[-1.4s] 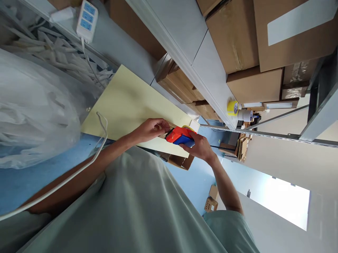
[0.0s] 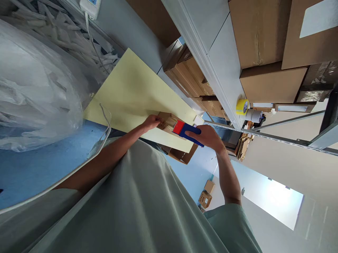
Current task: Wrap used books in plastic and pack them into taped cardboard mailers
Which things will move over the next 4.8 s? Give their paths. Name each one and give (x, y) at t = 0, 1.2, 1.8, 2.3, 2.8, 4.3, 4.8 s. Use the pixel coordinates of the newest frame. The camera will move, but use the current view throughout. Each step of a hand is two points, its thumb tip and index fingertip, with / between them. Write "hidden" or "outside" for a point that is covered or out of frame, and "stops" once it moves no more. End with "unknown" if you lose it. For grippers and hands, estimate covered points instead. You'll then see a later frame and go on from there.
orange and blue tape dispenser: (187, 131) (191, 135) (191, 137) (185, 134) (184, 133) (198, 141) (198, 142)
cardboard mailer box with white label: (168, 122) (175, 126) (176, 128) (170, 125) (168, 126) (173, 128) (172, 128)
left hand: (165, 121)/(161, 123) (168, 128)/(171, 123) (165, 131)/(168, 122) (162, 129)/(160, 118) (161, 129)/(157, 127) (169, 127)/(163, 127) (169, 126)/(162, 127)
right hand: (184, 130)/(197, 139) (186, 134)/(196, 141) (188, 137)/(193, 140) (185, 134)/(186, 132) (185, 134)/(185, 133) (197, 142)/(198, 143) (198, 144)/(197, 144)

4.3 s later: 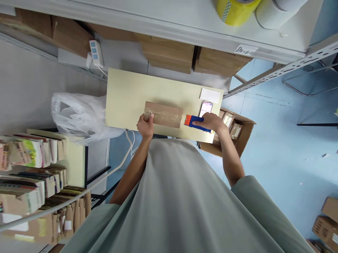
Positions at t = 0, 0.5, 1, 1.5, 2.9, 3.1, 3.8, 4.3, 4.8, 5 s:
orange and blue tape dispenser: (197, 122) (199, 124) (195, 123) (188, 121) (166, 120) (171, 118) (174, 123) (176, 119) (170, 122) (166, 125)
cardboard mailer box with white label: (164, 115) (163, 115) (163, 114) (164, 114) (149, 105) (146, 105) (142, 105) stops
left hand: (151, 114)/(149, 117) (151, 114)/(149, 117) (151, 114)/(150, 117) (151, 115)/(149, 118) (138, 118)/(132, 105) (138, 113)/(126, 101) (163, 107)/(164, 97) (163, 106)/(165, 97) (162, 110)/(167, 102) (159, 116)/(167, 111)
right hand: (193, 123)/(201, 125) (195, 126)/(202, 126) (192, 125)/(200, 122) (187, 124)/(193, 125) (163, 117)/(165, 122) (167, 121)/(176, 119) (171, 129)/(176, 123) (172, 125)/(177, 118) (167, 128)/(173, 122) (160, 132)/(164, 128)

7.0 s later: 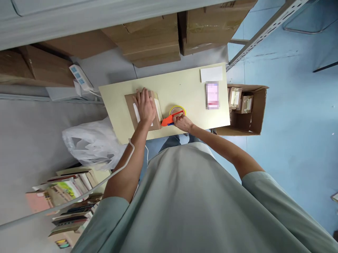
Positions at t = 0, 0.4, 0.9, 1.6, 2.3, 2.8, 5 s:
orange and blue tape dispenser: (173, 117) (166, 127) (179, 103) (181, 104) (175, 126) (184, 99) (174, 90)
cardboard mailer box with white label: (143, 111) (146, 115) (144, 114) (147, 116) (149, 118) (149, 118) (132, 122)
left hand: (152, 98)/(150, 89) (159, 110)/(161, 102) (159, 110)/(162, 103) (156, 100)/(145, 93) (166, 119)/(168, 112) (166, 119)/(168, 111) (163, 114)/(161, 102)
right hand: (177, 120)/(175, 118) (168, 130)/(167, 130) (180, 109)/(179, 106) (184, 109)/(181, 106) (177, 130)/(175, 130) (188, 104)/(185, 102) (166, 96)/(175, 91)

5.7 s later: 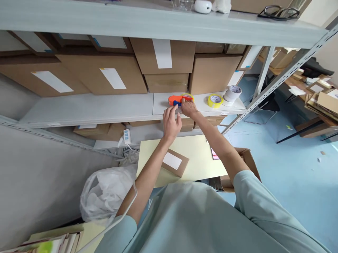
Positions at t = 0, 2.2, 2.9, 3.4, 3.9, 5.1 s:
cardboard mailer box with white label: (174, 162) (177, 159) (180, 159) (192, 150) (190, 152) (190, 152)
left hand: (178, 113)/(178, 104) (174, 162)/(170, 165) (167, 158)/(169, 165) (179, 159)/(180, 160) (179, 163)/(176, 157) (207, 145)/(205, 138)
right hand: (181, 106)/(183, 100) (189, 156)/(191, 161) (193, 157)/(192, 164) (204, 156)/(202, 152) (207, 160)/(203, 154) (217, 139)/(214, 141)

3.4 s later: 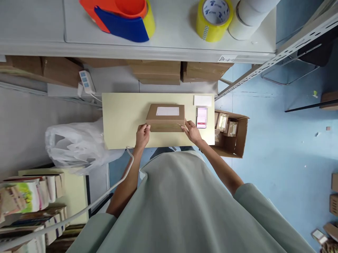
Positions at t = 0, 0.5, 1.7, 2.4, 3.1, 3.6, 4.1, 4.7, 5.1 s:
white shipping label: (203, 100) (203, 100) (201, 100) (203, 99) (209, 97) (219, 101) (218, 103) (229, 110) (213, 115)
left hand: (148, 126)/(151, 127) (149, 130)/(147, 122) (193, 110)/(193, 100) (197, 100)/(196, 100) (206, 99)/(205, 97) (204, 109)/(209, 100) (205, 109)/(208, 101) unknown
right hand: (182, 126)/(182, 120) (187, 129)/(184, 122) (208, 103)/(205, 105) (207, 104)/(207, 102) (214, 98)/(210, 102) (223, 102)/(220, 109) (219, 106)/(219, 111) (232, 113)/(228, 120) (221, 116)/(219, 122)

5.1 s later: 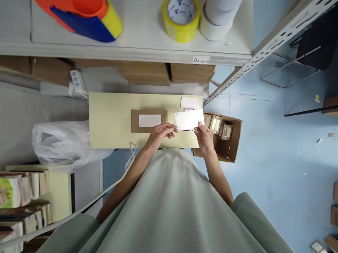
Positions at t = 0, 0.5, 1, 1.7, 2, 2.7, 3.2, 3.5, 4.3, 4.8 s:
white shipping label: (189, 119) (160, 122) (117, 127) (72, 133) (63, 136) (32, 146) (56, 137) (64, 136) (68, 129) (58, 129)
left hand: (173, 128)/(176, 129) (145, 136)/(150, 138) (97, 148)/(108, 145) (39, 156)/(57, 156) (30, 155)/(48, 155) (40, 155)/(49, 155) (58, 144)/(66, 144) (75, 128)/(78, 128) (68, 131)/(87, 126) (69, 112)/(72, 116)
right hand: (198, 121)/(198, 126) (172, 121)/(175, 126) (132, 126)/(141, 132) (95, 132)/(104, 136) (82, 135)/(96, 140) (11, 157)/(36, 153) (43, 145)/(65, 147) (58, 141)/(81, 143) (44, 134)/(72, 137) (52, 137)/(75, 141)

